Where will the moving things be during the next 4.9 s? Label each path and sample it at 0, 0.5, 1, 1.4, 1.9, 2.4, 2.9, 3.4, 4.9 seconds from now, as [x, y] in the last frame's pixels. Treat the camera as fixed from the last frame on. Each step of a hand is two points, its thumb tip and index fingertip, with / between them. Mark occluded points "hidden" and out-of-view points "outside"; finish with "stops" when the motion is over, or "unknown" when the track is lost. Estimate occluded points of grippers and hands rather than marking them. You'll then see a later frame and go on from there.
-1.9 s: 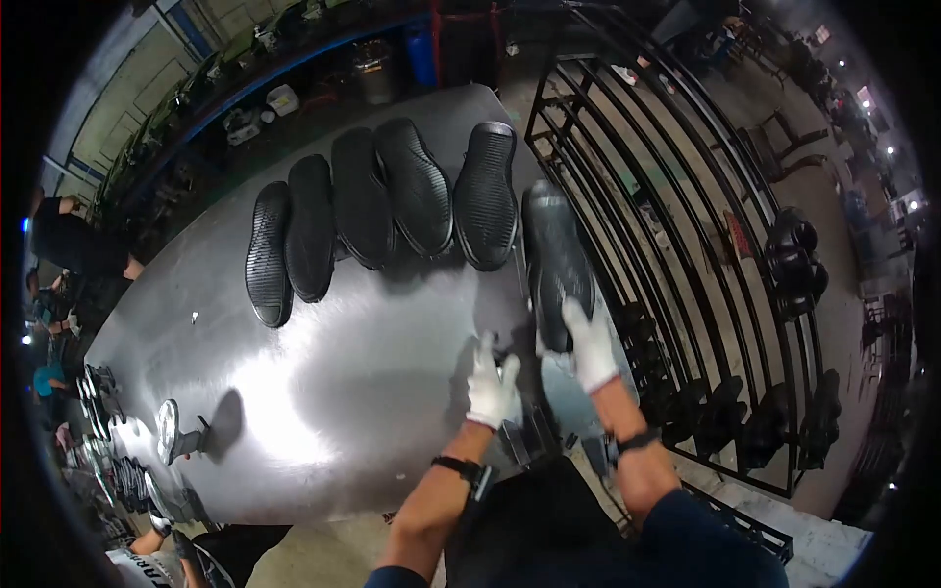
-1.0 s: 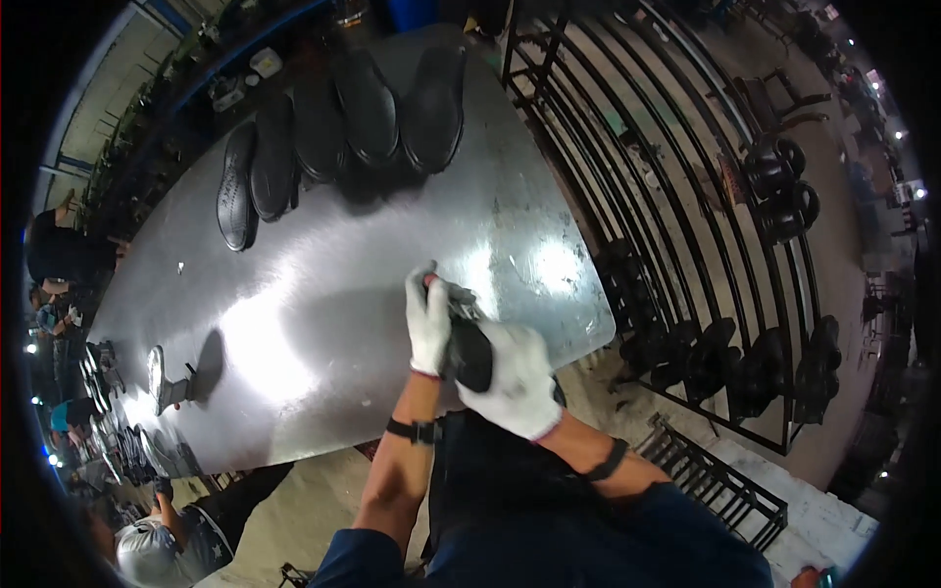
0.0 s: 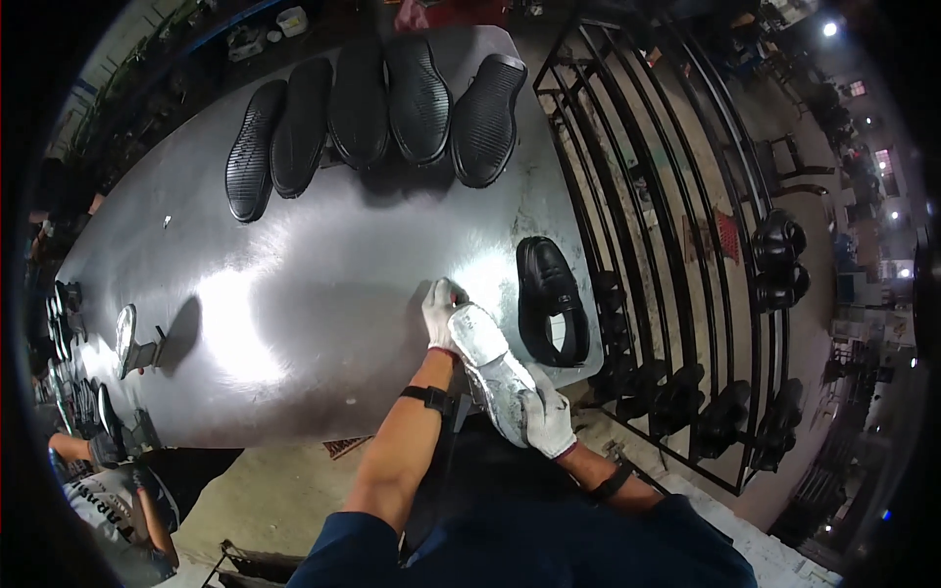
black leather shoe: [551, 300] [551, 300] [551, 300] [551, 300] [551, 300] [551, 300] [533, 246] [569, 245] hidden
black leather shoe: [487, 121] [487, 121] [508, 216] [502, 353] [576, 471] [522, 296] [510, 274] [521, 257] hidden
silver metal shoe last: [496, 372] [306, 299] [142, 339] stops
silver metal shoe last: hidden hidden hidden hidden [537, 402] [499, 378] [420, 345] [157, 359] [157, 359]
left hand: [460, 289]/[462, 288] [274, 301]/[291, 281] [442, 264]/[424, 242] [474, 293]/[467, 289] [495, 387]/[501, 365] [454, 291]/[463, 291] [399, 332]/[409, 313] [310, 352]/[327, 343] [284, 157]/[300, 158]
right hand: [530, 391]/[532, 364] [514, 186]/[544, 175] [512, 242]/[509, 239] [492, 381]/[540, 325] [562, 484]/[593, 463] [551, 362]/[571, 325] [525, 282]/[552, 263] [539, 286]/[553, 281] [551, 308]/[544, 329]

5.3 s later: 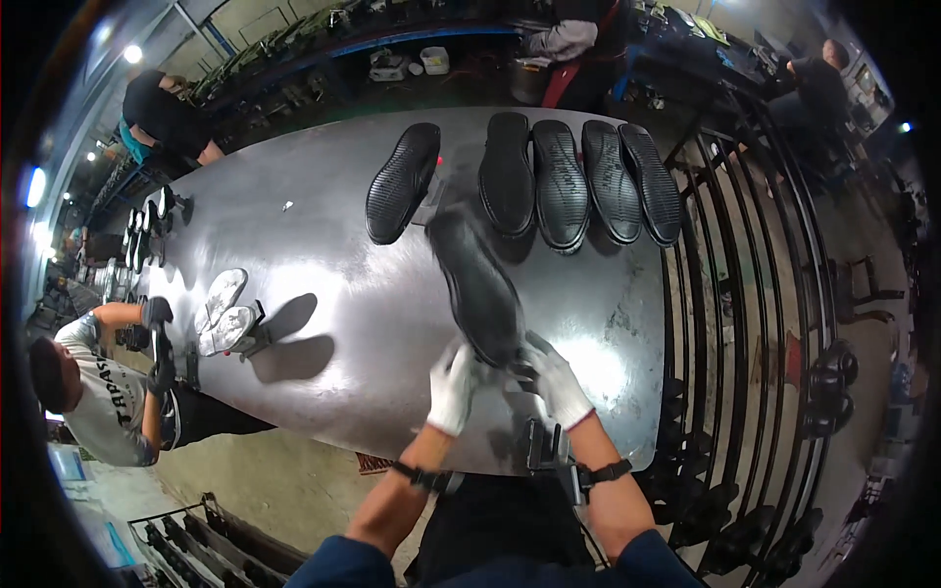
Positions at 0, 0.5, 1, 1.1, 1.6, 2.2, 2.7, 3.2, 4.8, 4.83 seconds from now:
black leather shoe: [478, 290] [561, 410] [547, 402] [570, 454] [605, 518] [623, 392] stops
silver metal shoe last: hidden hidden hidden hidden [571, 442] [549, 435] [532, 412] [513, 398] [405, 341] [380, 335]
left hand: [460, 339]/[469, 330] [528, 348]/[528, 345] [539, 356]/[534, 346] [563, 391]/[553, 371] [560, 407]/[561, 373] [507, 345]/[512, 343] [494, 320]/[502, 325] [510, 339]/[507, 333] [369, 337]/[388, 322] [339, 331]/[359, 315]
right hand: [532, 354]/[524, 345] [574, 455]/[573, 438] [537, 428]/[567, 386] [556, 474]/[593, 448] [599, 536]/[626, 527] [581, 466]/[589, 444] [587, 434]/[588, 413] [518, 400]/[555, 349] [545, 383]/[549, 362] [550, 386]/[555, 366]

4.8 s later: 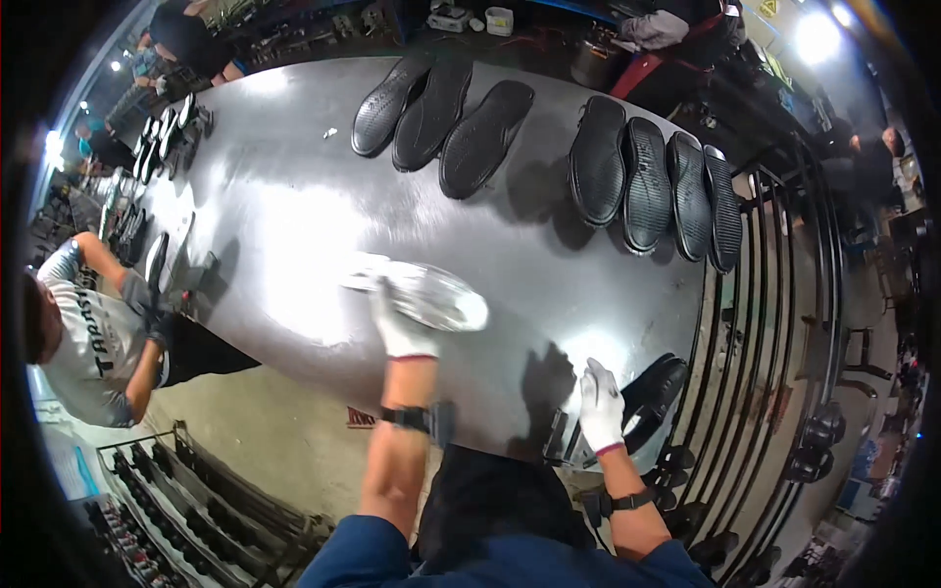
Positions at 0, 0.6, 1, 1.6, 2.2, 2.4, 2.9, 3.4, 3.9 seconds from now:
black leather shoe: [650, 400] [650, 400] [650, 400] [650, 400] [650, 400] [650, 400] [648, 370] [653, 414] [635, 443]
black leather shoe: [485, 140] [473, 141] [578, 365] [555, 377] [669, 461] [614, 401] [606, 383] [619, 417] [618, 429]
silver metal shoe last: [416, 293] [213, 214] stops
silver metal shoe last: hidden hidden hidden hidden [585, 451] [584, 442] [575, 396] [222, 242] [222, 242]
left hand: [375, 281]/[396, 266] [476, 159]/[471, 155] [515, 329]/[512, 318] [561, 330]/[568, 338] [575, 332]/[575, 319] [566, 356]/[572, 359] [544, 376]/[546, 355] [484, 343]/[460, 319] [557, 388]/[556, 357]
right hand: [585, 379]/[592, 360] [585, 395]/[592, 388] [592, 399]/[597, 357] [556, 395]/[595, 354] [659, 488]/[712, 489] [602, 468]/[633, 439] [624, 408]/[629, 401] [627, 445]/[625, 439] [617, 441]/[616, 446]

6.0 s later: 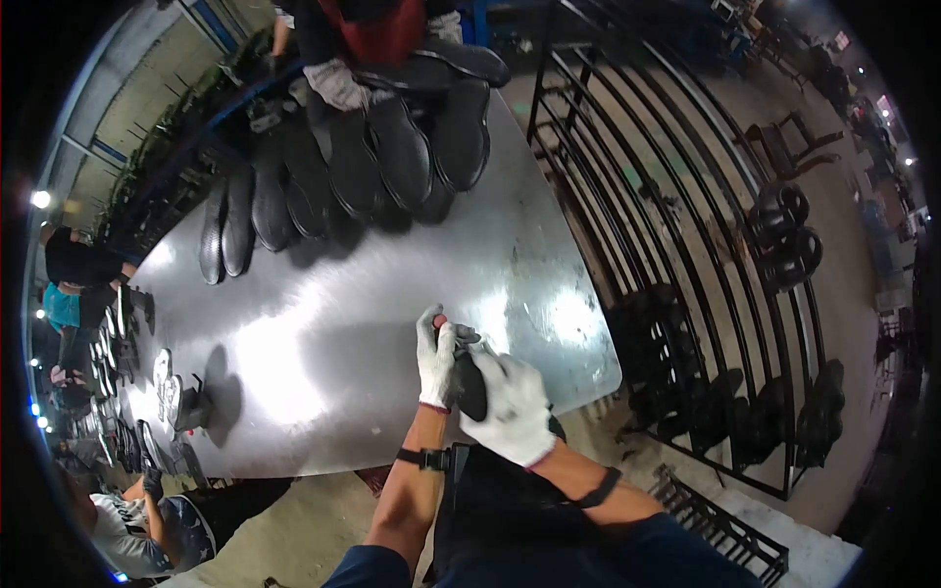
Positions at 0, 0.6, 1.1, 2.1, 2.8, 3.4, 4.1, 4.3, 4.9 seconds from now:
black leather shoe: [469, 385] [545, 312] [545, 312] [545, 312] [545, 312] [551, 296] [545, 291] [633, 351] hidden
black leather shoe: [462, 135] [462, 135] [462, 135] [498, 395] [613, 400] [508, 327] [507, 308] [603, 349] hidden
silver metal shoe last: hidden [507, 404] [382, 350] [173, 396] stops
left hand: [449, 324]/[452, 313] [451, 307]/[467, 306] [350, 348]/[368, 333] [470, 333]/[464, 328] [450, 323]/[451, 307] [491, 397]/[490, 377] [264, 397]/[273, 380] [371, 398]/[386, 399] [404, 396]/[412, 400]
right hand: [468, 408]/[480, 360] [579, 385]/[609, 359] [446, 316]/[453, 298] [488, 403]/[527, 350] [616, 430]/[651, 417] [537, 342]/[557, 318] [524, 331]/[530, 331] [618, 361]/[621, 367] [614, 292]/[617, 283]

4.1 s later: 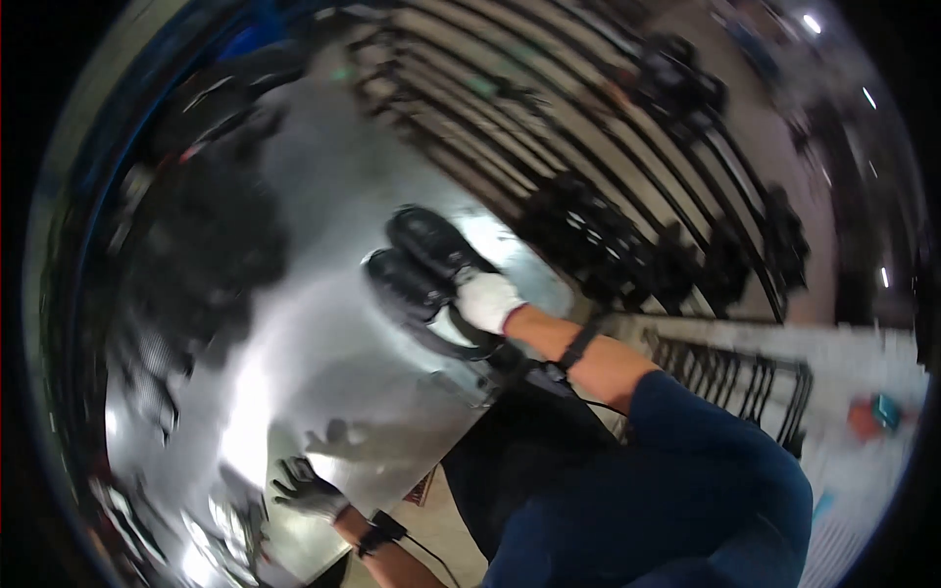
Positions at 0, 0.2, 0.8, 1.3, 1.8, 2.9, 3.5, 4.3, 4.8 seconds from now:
black leather shoe: [444, 253] [561, 259] hidden hidden hidden hidden hidden hidden hidden
black leather shoe: [416, 294] [520, 280] hidden hidden hidden hidden hidden hidden hidden
black leather shoe: hidden hidden hidden [245, 231] [459, 351] [435, 303] stops
black leather shoe: [184, 265] [184, 265] [184, 265] [184, 265] [184, 265] [184, 265] [184, 265] [418, 343] [414, 370]
silver metal shoe last: hidden hidden hidden hidden hidden [477, 392] [290, 446] [239, 556] [239, 556]
left hand: [275, 512]/[270, 489] [354, 446]/[367, 436] [379, 425]/[389, 423] [380, 410]/[385, 411] [397, 324]/[392, 321] [373, 331]/[384, 320] [275, 451]/[274, 428] [344, 316]/[341, 311] [383, 338]/[382, 327]
right hand: [446, 304]/[452, 298] [552, 277]/[557, 279] [512, 216]/[512, 205] [256, 253]/[261, 258] [500, 396]/[489, 364] [533, 368]/[524, 345] [299, 371]/[292, 323] [463, 356]/[438, 323] [419, 390]/[399, 350]

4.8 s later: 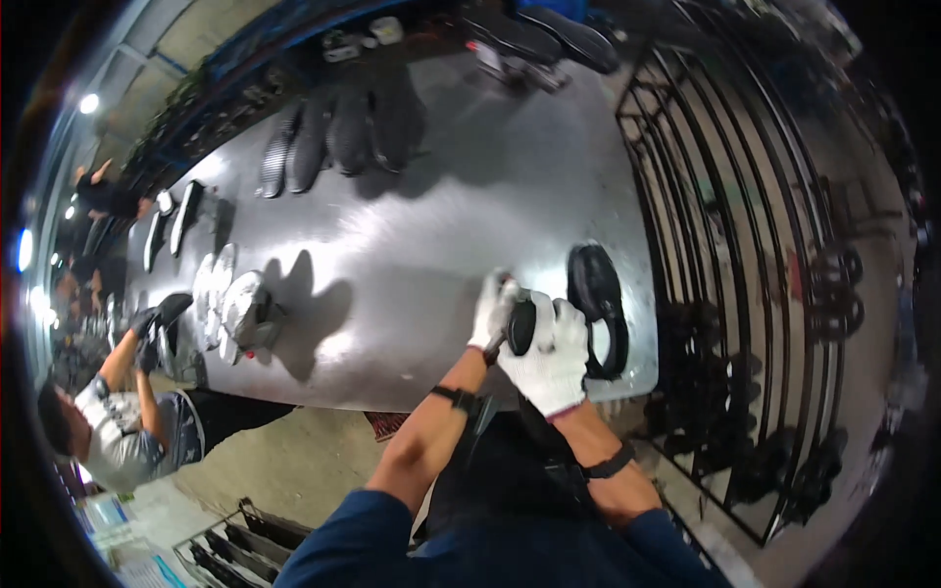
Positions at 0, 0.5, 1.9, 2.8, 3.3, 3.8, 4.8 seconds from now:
black leather shoe: [597, 309] [597, 309] [615, 272] hidden hidden hidden hidden
black leather shoe: [523, 325] [646, 364] [582, 268] hidden hidden hidden hidden
black leather shoe: [394, 123] [394, 123] [394, 123] [394, 123] [379, 110] [544, 280] [603, 477]
silver metal shoe last: hidden [533, 375] [247, 322] [246, 314] stops
left hand: [510, 290]/[514, 284] [496, 270]/[485, 252] [290, 375]/[314, 370] [323, 185]/[334, 179] [382, 125]/[393, 123] [474, 264]/[469, 264] [563, 393]/[564, 369]
right hand: [517, 340]/[539, 297] [642, 400]/[711, 395] [596, 288]/[594, 290] [578, 309]/[572, 331] [575, 306]/[571, 327] [577, 306]/[573, 291] [596, 496]/[616, 481]

